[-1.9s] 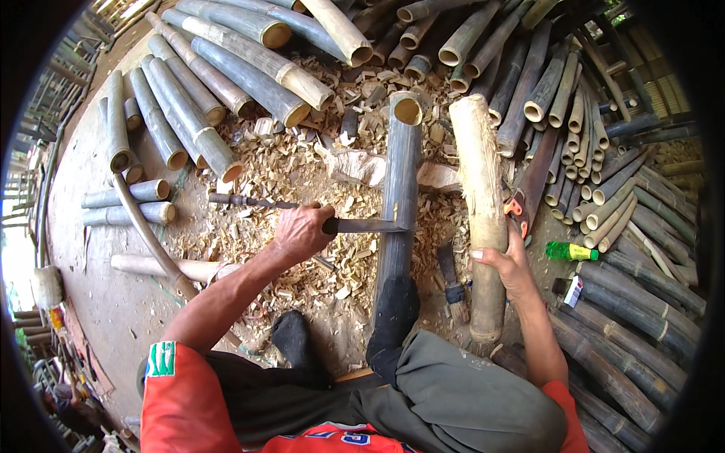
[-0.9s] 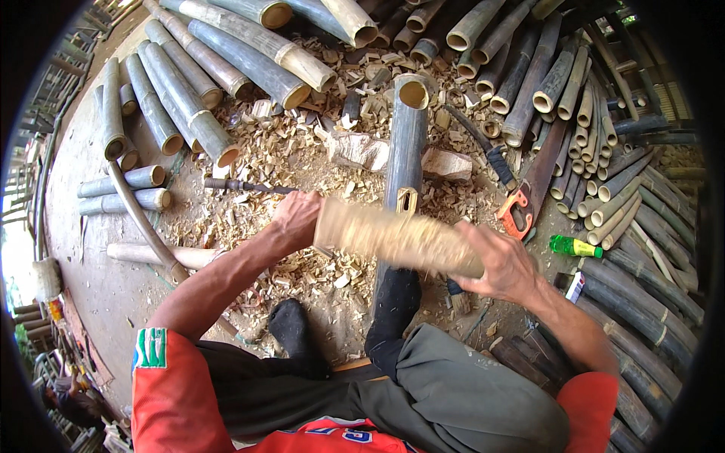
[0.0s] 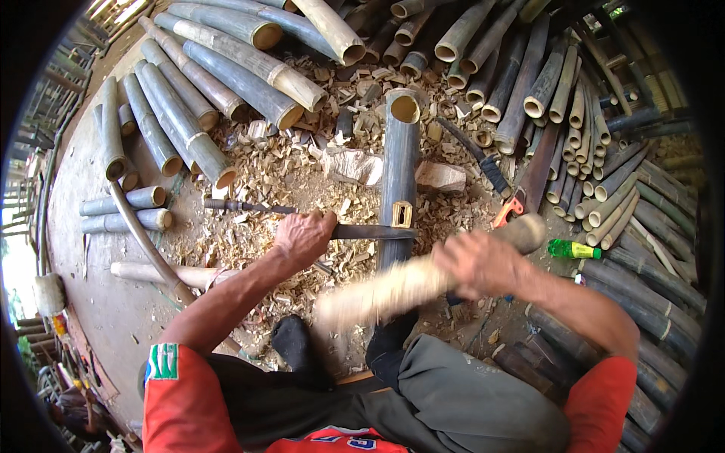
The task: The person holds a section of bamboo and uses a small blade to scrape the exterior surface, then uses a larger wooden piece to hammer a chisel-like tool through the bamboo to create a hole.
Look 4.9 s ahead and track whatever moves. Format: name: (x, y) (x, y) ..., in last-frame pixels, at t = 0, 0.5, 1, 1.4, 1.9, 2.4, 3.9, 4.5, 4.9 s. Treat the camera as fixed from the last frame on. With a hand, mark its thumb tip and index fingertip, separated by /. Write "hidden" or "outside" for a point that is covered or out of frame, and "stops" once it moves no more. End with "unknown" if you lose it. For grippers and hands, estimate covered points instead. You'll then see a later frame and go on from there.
dark-handled knife: (365, 232) (361, 228) (377, 187) (367, 197) (363, 197) (363, 197) (357, 233) stops
thick wooden club mallet: (425, 277) (441, 241) (493, 172) (472, 191) (444, 224) (447, 194) (440, 209) (413, 279) (414, 297)
left hand: (327, 227)/(322, 227) (328, 222)/(325, 220) (352, 197)/(329, 196) (343, 201)/(316, 204) (340, 202)/(320, 200) (341, 202)/(314, 204) (323, 236)/(315, 229) (311, 229)/(308, 230) (315, 223)/(311, 224)
right hand: (459, 271)/(445, 245) (462, 243)/(457, 225) (480, 221)/(495, 178) (465, 241)/(481, 192) (447, 254)/(461, 214) (444, 228)/(459, 188) (439, 260)/(454, 210) (448, 273)/(425, 240) (445, 265)/(427, 240)

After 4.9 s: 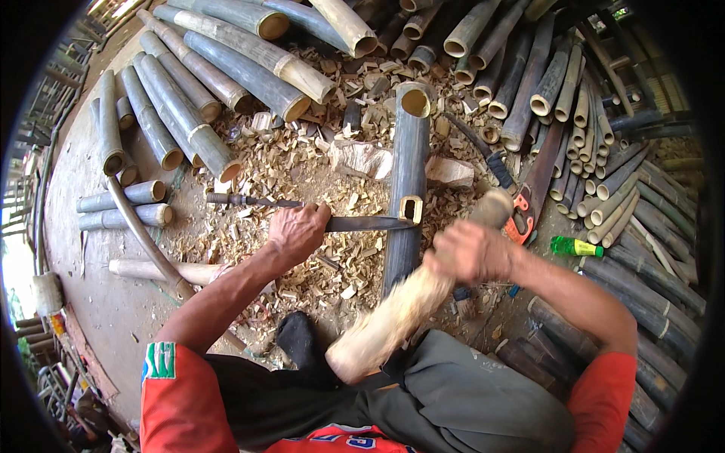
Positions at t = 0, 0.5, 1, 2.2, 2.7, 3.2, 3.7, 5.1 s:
dark-handled knife: (362, 224) (377, 214) (371, 228) hidden (387, 194) (384, 193) (381, 198) (360, 192)
thick wooden club mallet: (419, 292) (402, 306) (432, 254) (439, 206) (507, 218) (504, 227) (490, 256) (446, 222)
left hand: (317, 219)/(312, 220) (341, 216)/(330, 218) (332, 223)/(326, 226) (348, 225)/(349, 211) (369, 206)/(347, 204) (363, 203)/(339, 203) (364, 204)/(338, 208) (343, 201)/(315, 201)
right hand: (449, 260)/(432, 235) (440, 313)/(422, 280) (464, 266)/(448, 230) (481, 239)/(482, 194) (500, 255)/(506, 218) (485, 281)/(502, 241) (487, 290)/(505, 253) (448, 264)/(463, 220)

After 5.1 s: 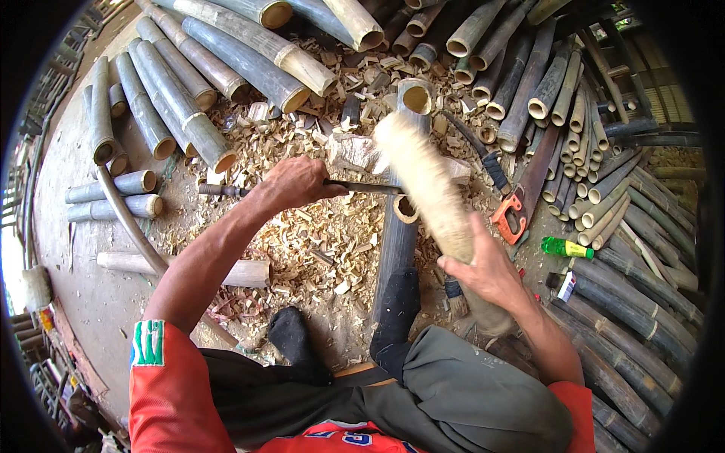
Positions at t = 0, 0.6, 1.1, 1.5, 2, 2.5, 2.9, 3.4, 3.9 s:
dark-handled knife: (360, 187) (363, 189) (360, 224) (356, 215) (358, 214) (324, 155) (354, 210) (303, 156) (290, 169)
thick wooden club mallet: (447, 221) (458, 196) (448, 193) (439, 230) (415, 269) (403, 309) (418, 258) (408, 302) (444, 283)
left hand: (343, 195)/(314, 194) (342, 196)/(307, 198) (326, 227)/(323, 211) (315, 212)/(313, 211) (318, 208)/(314, 208) (305, 178)/(295, 176) (318, 203)/(312, 201) (288, 187)/(279, 173) (281, 214)/(268, 210)
right hand: (449, 262)/(464, 219) (451, 243)/(465, 198) (453, 245)/(467, 193) (461, 249)/(443, 209) (447, 259)/(431, 229) (434, 323)/(424, 285) (450, 262)/(437, 226) (430, 329)/(442, 284) (444, 348)/(454, 323)

